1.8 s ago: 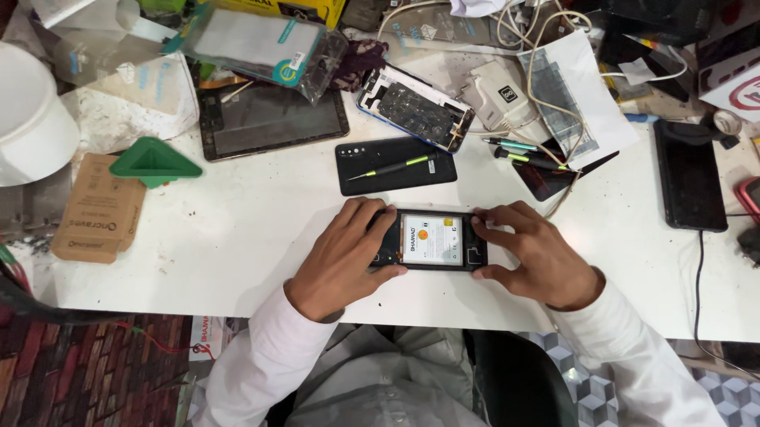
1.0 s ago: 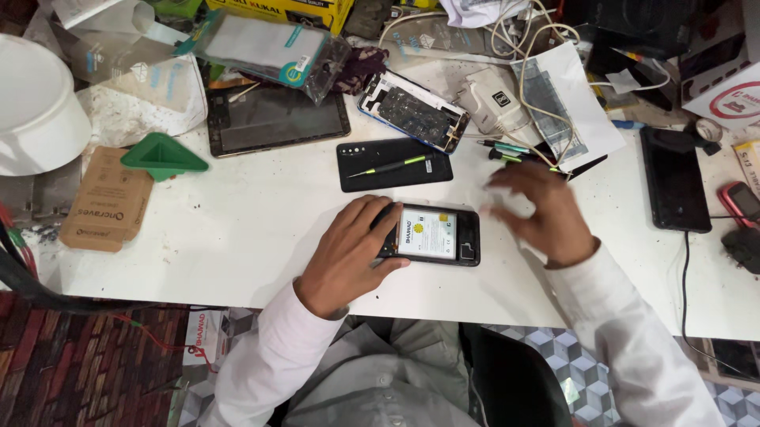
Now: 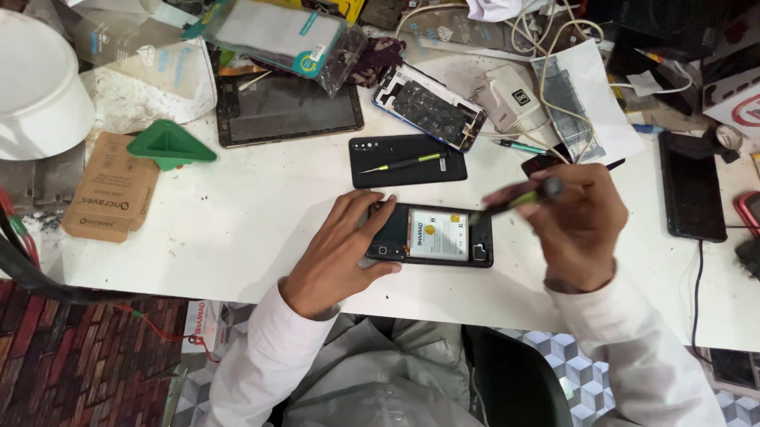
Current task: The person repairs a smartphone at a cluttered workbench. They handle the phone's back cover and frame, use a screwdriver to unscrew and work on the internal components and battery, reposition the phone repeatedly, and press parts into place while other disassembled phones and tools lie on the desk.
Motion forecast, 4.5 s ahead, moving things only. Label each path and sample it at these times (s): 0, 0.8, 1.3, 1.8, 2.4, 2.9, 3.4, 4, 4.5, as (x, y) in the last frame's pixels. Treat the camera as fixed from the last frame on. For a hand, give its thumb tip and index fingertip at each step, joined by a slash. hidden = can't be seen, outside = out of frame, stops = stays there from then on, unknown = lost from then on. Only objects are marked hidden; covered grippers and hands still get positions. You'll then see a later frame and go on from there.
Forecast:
black and green precision screwdriver: (518, 199) (437, 229) (435, 231) (429, 238) (429, 232) (423, 237) (420, 242) (413, 249) (418, 244)
left hand: (396, 276)/(393, 197) (388, 274)/(387, 213) (389, 273)/(389, 213) (390, 270)/(391, 214) (419, 273)/(391, 211) (411, 273)/(390, 213) (415, 263)/(390, 213) (407, 265)/(390, 213) (407, 266)/(389, 215)
right hand: (520, 203)/(542, 183) (451, 233)/(468, 208) (449, 235)/(468, 214) (435, 253)/(451, 223) (427, 250)/(449, 214) (425, 254)/(436, 221) (411, 259)/(429, 227) (417, 266)/(421, 244) (402, 263)/(425, 235)

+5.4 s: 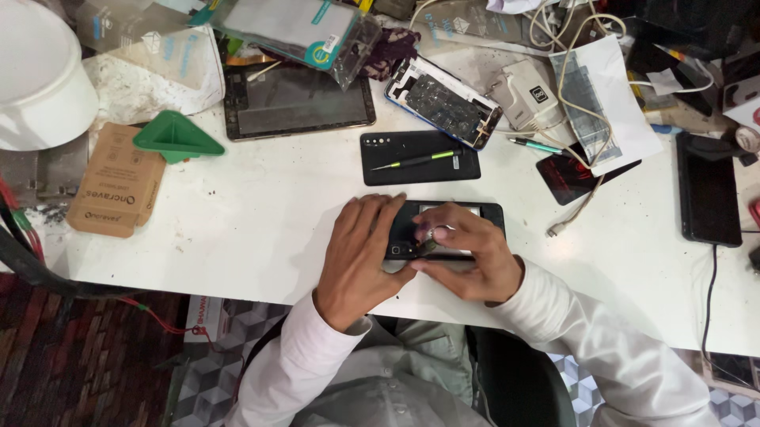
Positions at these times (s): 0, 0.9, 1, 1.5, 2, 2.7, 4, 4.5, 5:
left hand: (417, 264)/(402, 195) (423, 259)/(402, 189) (421, 261)/(402, 189) (418, 262)/(401, 193) (418, 264)/(403, 192) (419, 260)/(402, 190) (397, 265)/(390, 199) (395, 261)/(384, 200) (395, 262)/(383, 204)
right hand: (417, 264)/(436, 232) (425, 260)/(439, 234) (421, 262)/(439, 233) (426, 273)/(443, 236) (422, 277)/(436, 239) (409, 257)/(435, 222) (412, 262)/(435, 241) (429, 253)/(443, 226) (424, 269)/(446, 233)

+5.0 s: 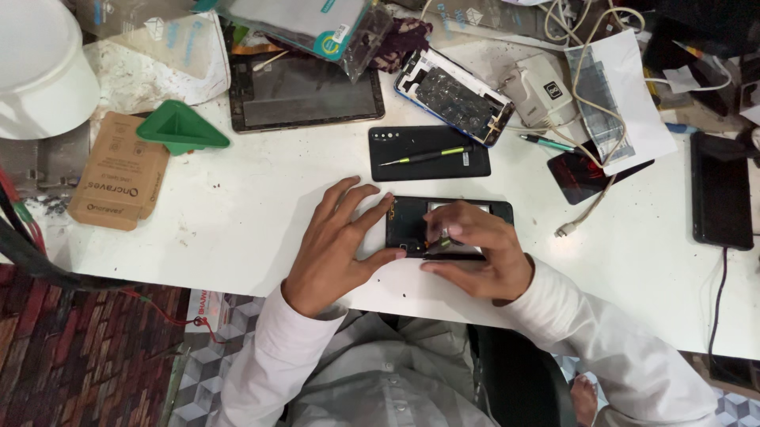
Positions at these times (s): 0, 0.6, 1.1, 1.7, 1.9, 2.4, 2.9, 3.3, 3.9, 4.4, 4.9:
black and green precision screwdriver: (441, 243) (447, 239) (442, 241) (448, 241) (448, 247) (439, 241) (449, 245) (448, 242) (444, 240) (451, 232) (515, 179)
left hand: (400, 258)/(389, 199) (401, 257)/(390, 202) (399, 256)/(389, 203) (400, 257)/(393, 200) (401, 258)/(396, 186) (402, 258)/(398, 189) (401, 258)/(399, 189) (401, 258)/(399, 191) (402, 257)/(386, 183) (400, 254)/(376, 184) (401, 254)/(387, 190)
right hand: (429, 266)/(455, 231) (428, 254)/(455, 218) (425, 260)/(451, 218) (434, 257)/(458, 224) (427, 262)/(460, 231) (440, 268)/(452, 233) (431, 258)/(460, 227) (423, 256)/(462, 221) (437, 259)/(458, 225) (438, 251)/(468, 213) (489, 198)/(558, 152)

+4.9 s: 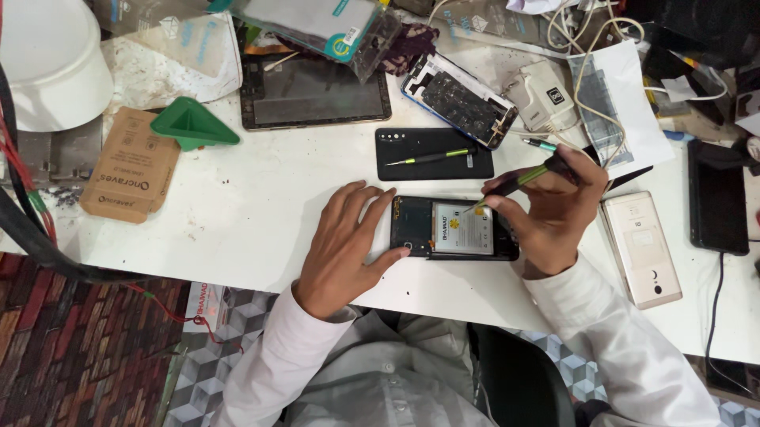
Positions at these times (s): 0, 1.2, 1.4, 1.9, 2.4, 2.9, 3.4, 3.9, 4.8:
black and green precision screwdriver: (517, 183) (549, 192) (575, 181) (581, 187) (582, 195) (578, 212) (566, 250) (563, 252) (549, 259)
left hand: (403, 254)/(390, 191) (385, 230)/(387, 192) (395, 241)/(388, 193) (449, 280)/(449, 216) (495, 271)/(502, 215) (489, 269)/(495, 222) (486, 270)/(496, 227) (489, 270)/(502, 223) (488, 272)/(502, 221)
right hand: (490, 201)/(559, 156) (524, 207)/(594, 172) (549, 193)/(622, 162) (552, 199)/(623, 174) (551, 204)/(628, 179) (547, 223)/(625, 199) (541, 261)/(613, 234) (538, 264)/(608, 239) (512, 267)/(585, 252)

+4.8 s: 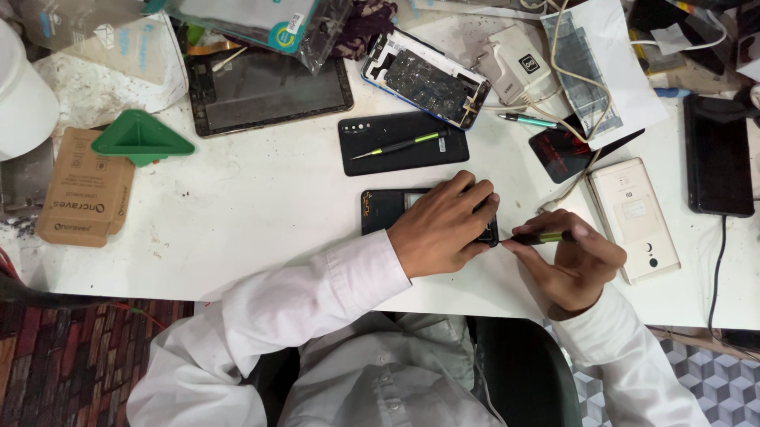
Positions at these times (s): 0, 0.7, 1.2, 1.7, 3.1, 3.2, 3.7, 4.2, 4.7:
black and green precision screwdriver: (540, 237) (536, 242) (536, 240) (535, 242) (532, 248) (530, 252) (532, 243) stops
right hand: (505, 248)/(575, 228) (514, 246)/(572, 229) (516, 257)/(565, 230) (516, 255)/(571, 236) (525, 253)/(565, 243) (506, 252)/(568, 248) (510, 251)/(572, 235) (518, 247)/(573, 231) (506, 253)/(571, 234)

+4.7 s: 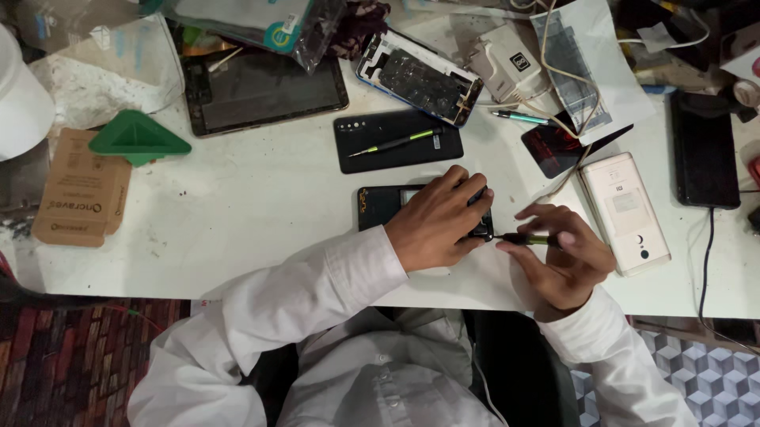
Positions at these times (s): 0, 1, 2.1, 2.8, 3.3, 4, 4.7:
black and green precision screwdriver: (528, 238) (524, 241) (522, 236) (524, 235) (520, 236) (541, 240) (514, 248)
right hand: (502, 249)/(564, 229) (510, 247)/(552, 234) (508, 244)/(554, 226) (499, 251)/(550, 226) (501, 245)/(546, 228) (525, 247)/(525, 224) (500, 242)/(495, 232)

